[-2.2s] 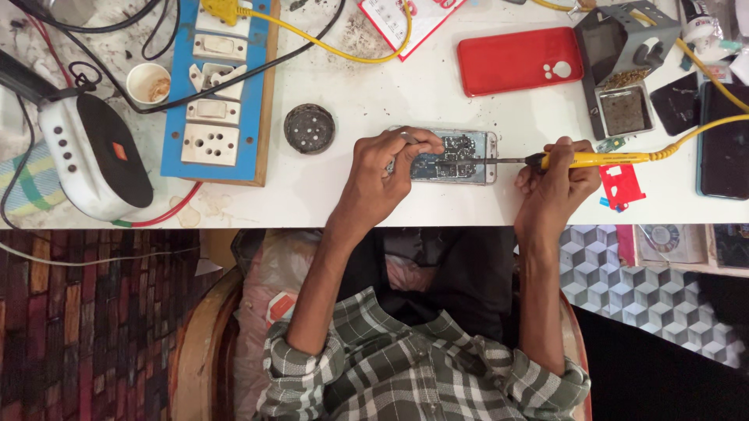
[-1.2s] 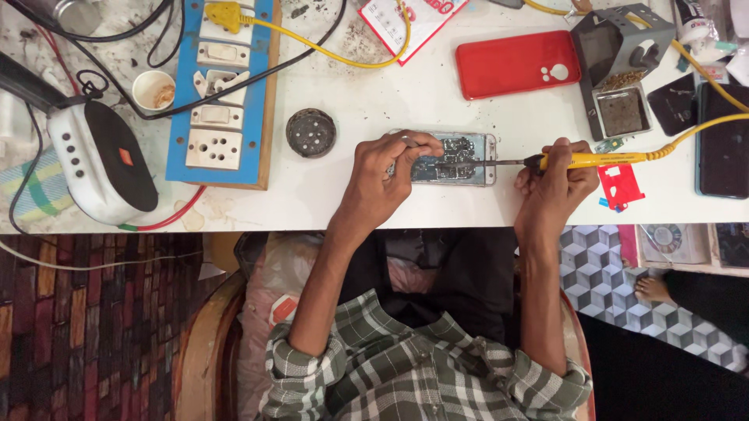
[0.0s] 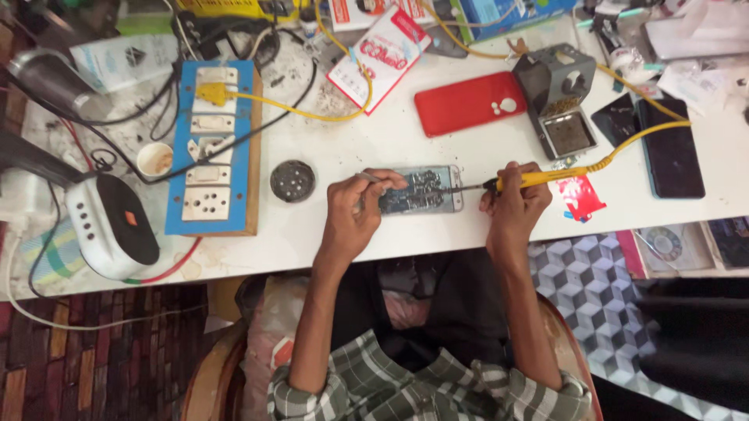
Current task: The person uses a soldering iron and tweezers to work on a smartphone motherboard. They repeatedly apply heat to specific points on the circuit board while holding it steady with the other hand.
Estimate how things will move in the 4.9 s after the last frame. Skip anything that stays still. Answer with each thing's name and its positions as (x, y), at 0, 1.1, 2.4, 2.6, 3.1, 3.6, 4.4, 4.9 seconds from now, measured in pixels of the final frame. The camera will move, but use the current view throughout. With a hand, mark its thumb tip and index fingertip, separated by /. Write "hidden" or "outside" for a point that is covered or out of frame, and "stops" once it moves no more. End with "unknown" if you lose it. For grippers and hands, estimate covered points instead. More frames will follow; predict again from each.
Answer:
metal tweezers: (377, 180) (369, 174) (373, 175) (373, 175) (372, 173) (362, 167) (382, 156) (371, 159)
left hand: (378, 180)/(394, 180) (371, 176)/(388, 173) (373, 178)/(389, 173) (373, 178)/(390, 174) (372, 174)/(384, 176) (367, 171)/(381, 161) (384, 165)/(402, 150) (384, 164)/(395, 160)

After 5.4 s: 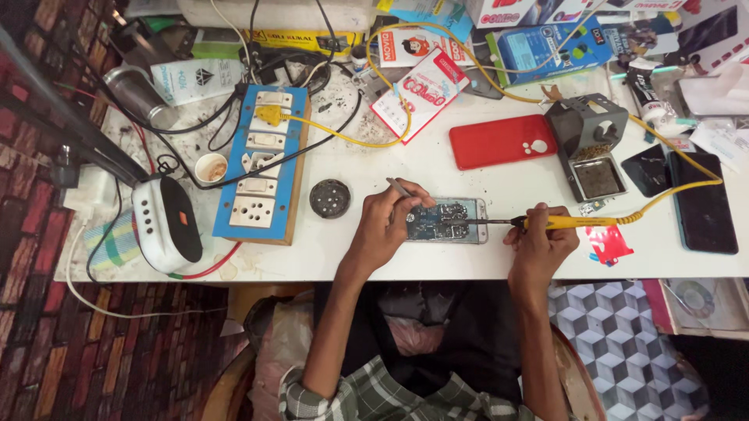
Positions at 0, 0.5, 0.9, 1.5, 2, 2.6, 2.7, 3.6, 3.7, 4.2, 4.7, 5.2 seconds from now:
metal tweezers: (406, 194) (405, 197) (404, 198) (387, 196) (379, 201) (392, 212) stops
left hand: (409, 199)/(423, 195) (406, 200)/(418, 199) (413, 199)/(415, 203) (395, 200)/(406, 196) (391, 203)/(403, 202) (393, 217)/(408, 209) (392, 218)/(409, 210) (394, 218)/(407, 212) (393, 218)/(406, 215) stops

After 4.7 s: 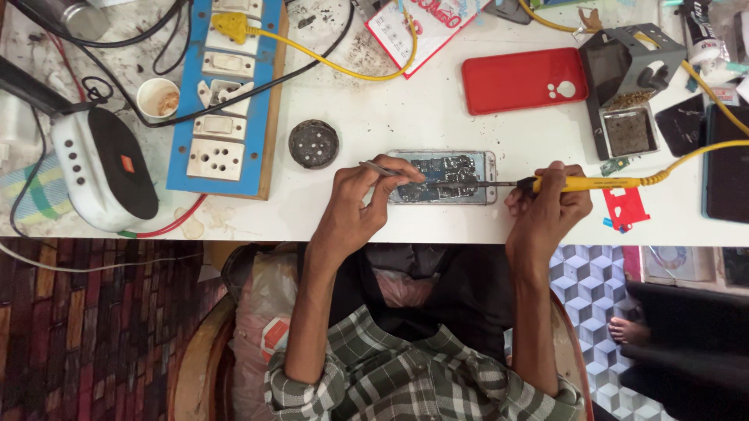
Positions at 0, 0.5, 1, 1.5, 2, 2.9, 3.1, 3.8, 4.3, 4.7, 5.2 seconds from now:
metal tweezers: (389, 172) (387, 173) (386, 171) (381, 166) (383, 167) (386, 165) (386, 165) (388, 164) (391, 164) (385, 163) (412, 175)
left hand: (394, 175)/(406, 180) (392, 176)/(407, 178) (393, 175)/(404, 180) (388, 170)/(399, 172) (392, 167)/(403, 168) (388, 168)/(403, 168) (389, 167)/(403, 170) (392, 166)/(404, 171) (393, 168)/(406, 173) (404, 163)/(419, 162) (412, 178)/(434, 171)
right hand: (559, 162)/(543, 181) (556, 162)/(539, 182) (555, 167)/(539, 186) (566, 165)/(554, 184) (576, 163)/(560, 179) (567, 170)/(553, 191) (568, 171)/(553, 189) (566, 166)/(552, 183) (566, 169)/(549, 186) (569, 168)/(553, 185) (572, 173)/(550, 189)

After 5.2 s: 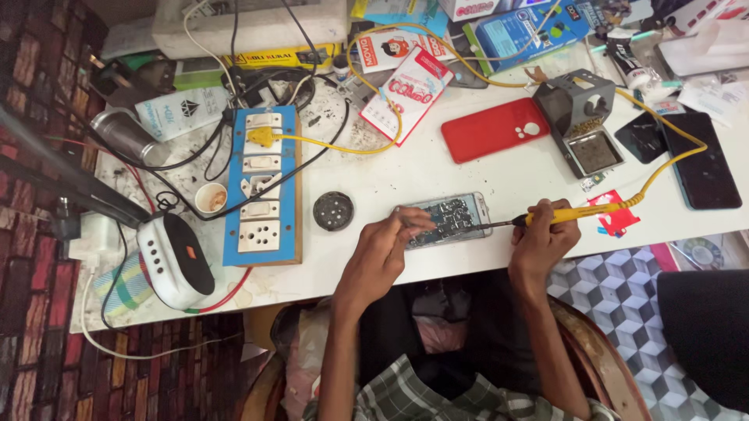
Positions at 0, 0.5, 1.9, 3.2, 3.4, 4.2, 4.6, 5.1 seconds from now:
metal tweezers: (408, 222) (394, 249) (404, 221) stops
left hand: (408, 224)/(426, 216) (409, 256)/(424, 254) (404, 224)/(415, 224) (401, 225)/(413, 223) (400, 226)/(412, 224) stops
right hand: (548, 199)/(534, 216) (551, 201)/(539, 218) (550, 200)/(538, 216) (542, 201)/(530, 217) (542, 204)/(531, 219) (547, 208)/(537, 225) (537, 203)/(527, 221) (533, 205)/(523, 219)

